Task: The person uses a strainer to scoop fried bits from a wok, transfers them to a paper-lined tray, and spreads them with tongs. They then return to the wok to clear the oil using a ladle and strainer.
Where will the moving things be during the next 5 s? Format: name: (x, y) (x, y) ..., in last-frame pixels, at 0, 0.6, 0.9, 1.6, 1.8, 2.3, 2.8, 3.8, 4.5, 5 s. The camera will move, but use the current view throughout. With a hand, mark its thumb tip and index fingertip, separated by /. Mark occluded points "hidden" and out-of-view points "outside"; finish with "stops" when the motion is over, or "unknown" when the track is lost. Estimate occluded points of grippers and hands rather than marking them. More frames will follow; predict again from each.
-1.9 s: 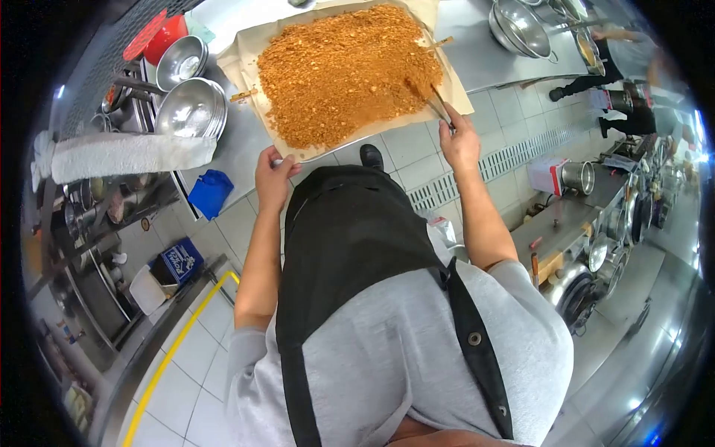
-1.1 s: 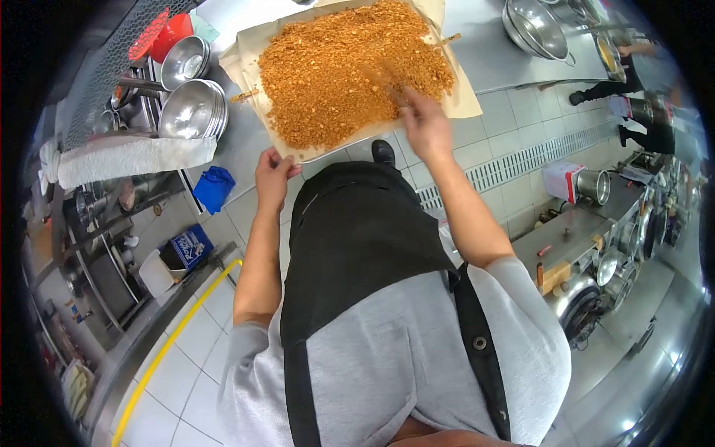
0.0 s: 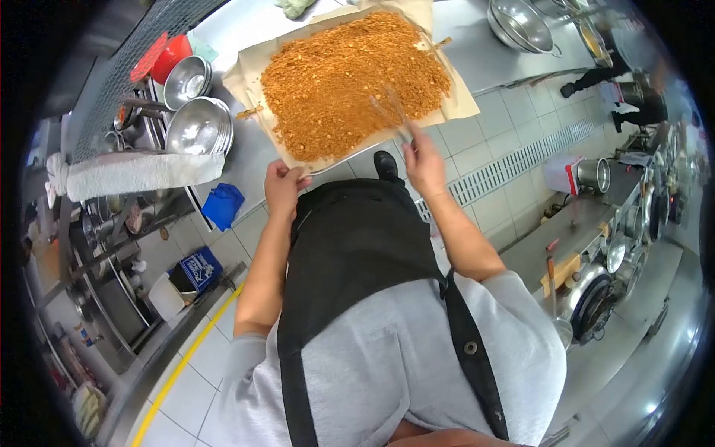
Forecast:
paper-lined tray of fried crumbs: (349, 85) (357, 84) (360, 82) (335, 106) (346, 98) (380, 80) outside outside stops
metal tongs: (394, 115) (393, 129) (471, 100) hidden hidden hidden hidden hidden hidden hidden
left hand: (296, 164)/(288, 163) (301, 167)/(297, 162) (301, 168)/(298, 161) (301, 179)/(302, 174) (310, 186)/(311, 182) (341, 178)/(333, 169) (329, 49)/(321, 50) (290, 208)/(288, 198) (282, 155)/(286, 142) (321, 53)/(340, 41)
right hand: (402, 143)/(409, 120) (398, 154)/(410, 130) (465, 122)/(478, 108) outside (549, 7)/(543, 1) (442, 53)/(439, 54) outside (238, 123)/(226, 120) (322, 107)/(320, 111) (376, 69)/(337, 55)

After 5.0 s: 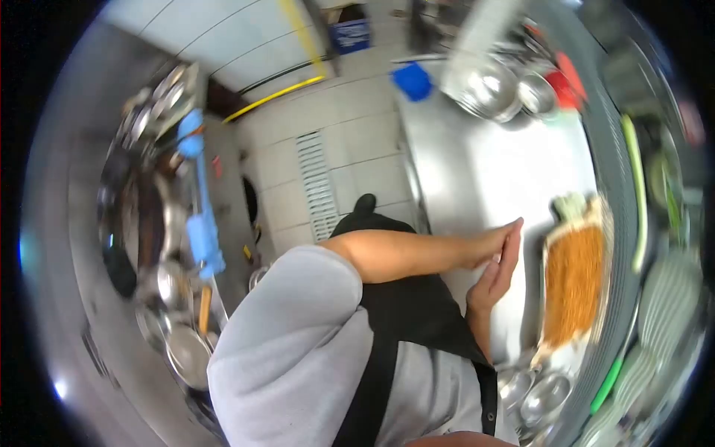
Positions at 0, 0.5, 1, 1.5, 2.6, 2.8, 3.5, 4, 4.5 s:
steel ladle with wooden grip: hidden (140, 163) (140, 163) (140, 163) (161, 146) (155, 143) (93, 148) (99, 225) (100, 273)
left hand: (516, 218)/(519, 236) (237, 149)/(250, 142) (155, 225)/(155, 222) (194, 303)/(209, 315) (63, 347)/(60, 365) unknown
right hand: (494, 257)/(513, 231) (331, 170)/(334, 160) (214, 152)/(217, 150) (169, 276)/(175, 277) (189, 134)/(187, 124) (187, 133)/(187, 129) (130, 127)/(130, 129) (111, 210)/(113, 209) (102, 248)/(110, 255)

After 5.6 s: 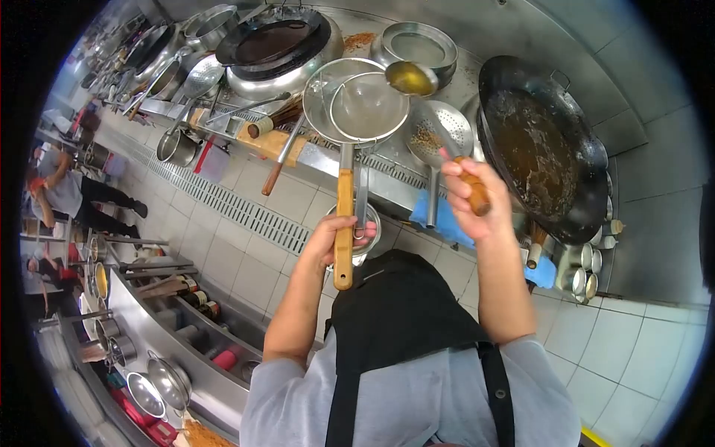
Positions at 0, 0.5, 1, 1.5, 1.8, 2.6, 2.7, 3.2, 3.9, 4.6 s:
steel ladle with wooden grip: (441, 132) (435, 135) (557, 169) (574, 170) (603, 255) (540, 284) stops
nested mesh strainers with wooden handle: (353, 110) (359, 110) (363, 110) (362, 112) (361, 112) (362, 114) (358, 112) (468, 56) (557, 155) (530, 162)
left hand: (350, 215)/(360, 212) (351, 214)/(361, 209) (369, 217)/(363, 198) (358, 211)/(354, 208) (356, 206)/(354, 197) (410, 194)/(410, 198) (382, 200)/(384, 205) (282, 203)/(285, 202) (308, 165)/(311, 164) (308, 159)/(310, 155)
right hand: (469, 157)/(447, 153) (447, 204)/(454, 174) (553, 194)/(553, 193) (564, 219)/(577, 201) (583, 278)/(591, 267) (462, 220)/(448, 216) (417, 191)/(402, 198) (456, 178)/(453, 165) (557, 241)/(569, 222) (511, 258)/(540, 220)

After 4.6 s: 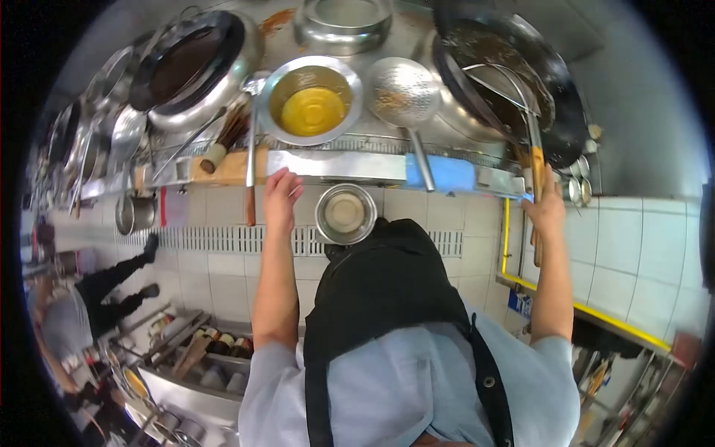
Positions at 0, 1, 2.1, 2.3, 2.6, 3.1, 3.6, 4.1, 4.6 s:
nested mesh strainers with wooden handle: (509, 98) (511, 95) (511, 95) (511, 95) (511, 95) (511, 95) (511, 95) (520, 86) (558, 81)
wide-rimmed steel oil pot: (311, 102) (314, 90) (374, 430) (398, 438) (412, 434) (412, 434) hidden hidden hidden
left hand: (285, 173)/(284, 167) (272, 133)/(264, 127) outside outside (451, 440)/(448, 442) outside (365, 334)/(352, 317) (447, 301)/(439, 283) (478, 248)/(470, 236)
right hand: (524, 202)/(543, 161) (359, 106)/(362, 94) (379, 431)/(368, 432) (396, 440)/(386, 440) (384, 446)/(371, 446) (279, 182)/(286, 152) (534, 197)/(551, 174) (549, 192)/(561, 160) (590, 181)/(586, 153)

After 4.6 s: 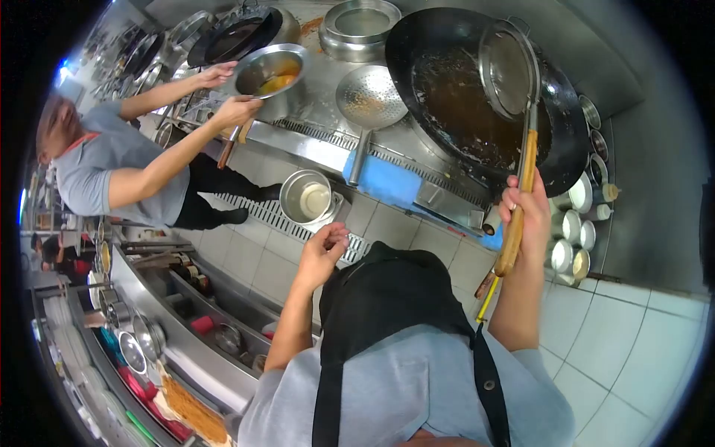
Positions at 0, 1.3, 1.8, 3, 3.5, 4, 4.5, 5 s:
steel ladle with wooden grip: (492, 275) (492, 275) (492, 275) (487, 97) (417, 89) (435, 95) (474, 112) (524, 116)
nested mesh strainers with wooden handle: (511, 76) (292, 74) (299, 84) (301, 94) (302, 91) (374, 92) stops
left hand: (343, 238)/(341, 224) (286, 114)/(289, 113) (286, 157)/(297, 157) (271, 173)/(273, 174) (267, 170)/(277, 170) (291, 263)/(290, 261) (298, 250)/(296, 246) (316, 280)/(313, 285)
right hand: (512, 189)/(523, 156) (295, 141)/(283, 130) (361, 200)/(361, 186) (493, 135)/(494, 133) (434, 102)/(429, 104) (455, 117)/(439, 114) (472, 150)/(472, 138) (532, 193)/(537, 161)

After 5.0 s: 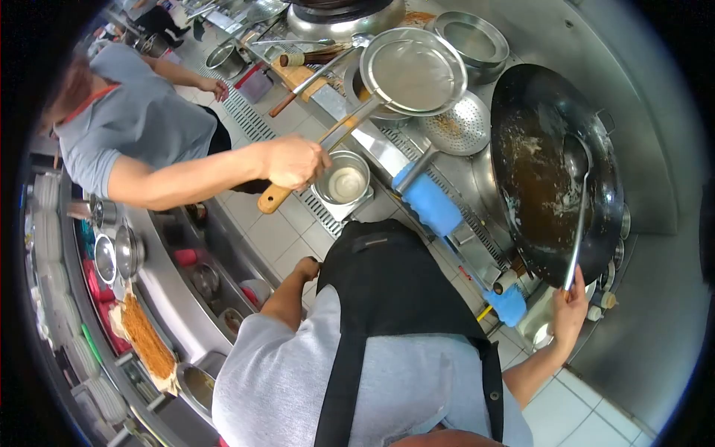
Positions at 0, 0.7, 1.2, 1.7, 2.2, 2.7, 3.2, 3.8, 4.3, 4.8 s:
steel ladle with wooden grip: (580, 218) (558, 239) (556, 234) (556, 248) (552, 261) stops
left hand: (320, 265)/(314, 268) (329, 280)/(325, 276) (329, 345)/(329, 336) (339, 347)/(342, 346) (350, 359)/(341, 358) (316, 374)/(307, 371) (297, 391)/(294, 385) stops
right hand: (556, 288)/(572, 263) (540, 299)/(556, 279) (529, 305)/(546, 285) (537, 327)/(554, 308) (427, 344)/(421, 329) (431, 325)/(433, 317) (420, 338)/(425, 328) (443, 345)/(445, 335) (441, 341)/(443, 334) (439, 338)/(442, 331)

